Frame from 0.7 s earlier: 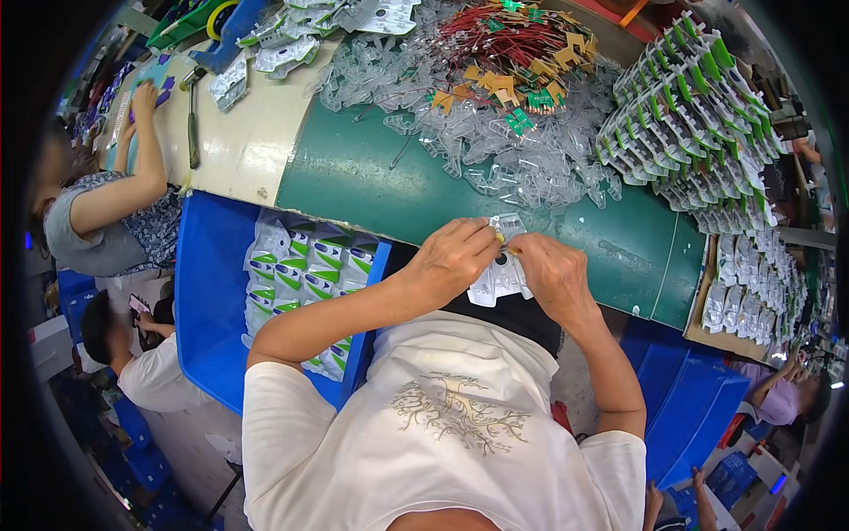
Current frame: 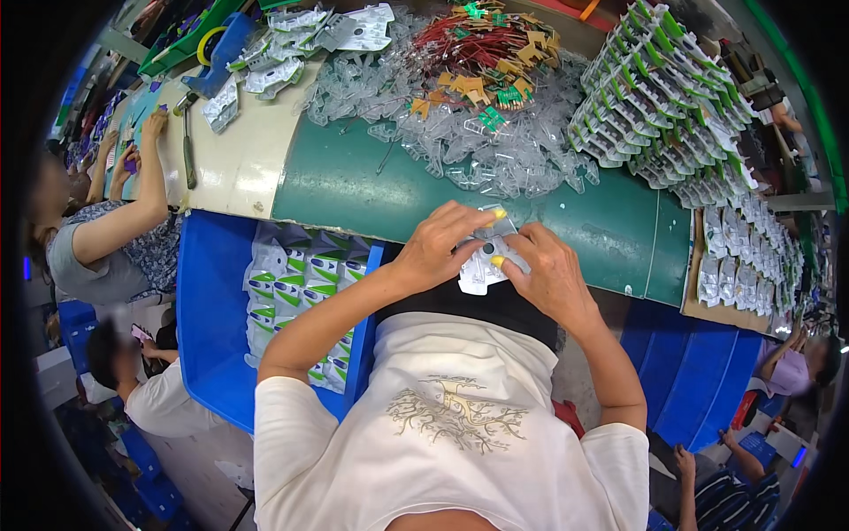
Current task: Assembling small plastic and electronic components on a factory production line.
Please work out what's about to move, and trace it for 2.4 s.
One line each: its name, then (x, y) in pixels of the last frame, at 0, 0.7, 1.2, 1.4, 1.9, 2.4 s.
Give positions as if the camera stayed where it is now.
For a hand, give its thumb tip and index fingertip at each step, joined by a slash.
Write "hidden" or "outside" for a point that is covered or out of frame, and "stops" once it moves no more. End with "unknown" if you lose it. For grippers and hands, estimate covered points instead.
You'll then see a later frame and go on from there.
white plastic housing with round hole: (490, 254) (491, 251) (493, 251) (500, 255) (634, 230) (629, 224)
left hand: (479, 244)/(491, 221) (479, 248)/(508, 209) (479, 244)/(506, 201) (472, 241)/(501, 205) (485, 258)/(502, 238) (468, 261)/(478, 248)
right hand: (508, 265)/(510, 240) (539, 267)/(524, 247) (512, 296)/(507, 270) (532, 270)/(542, 257) (651, 264)/(656, 258) (479, 189)/(469, 173)

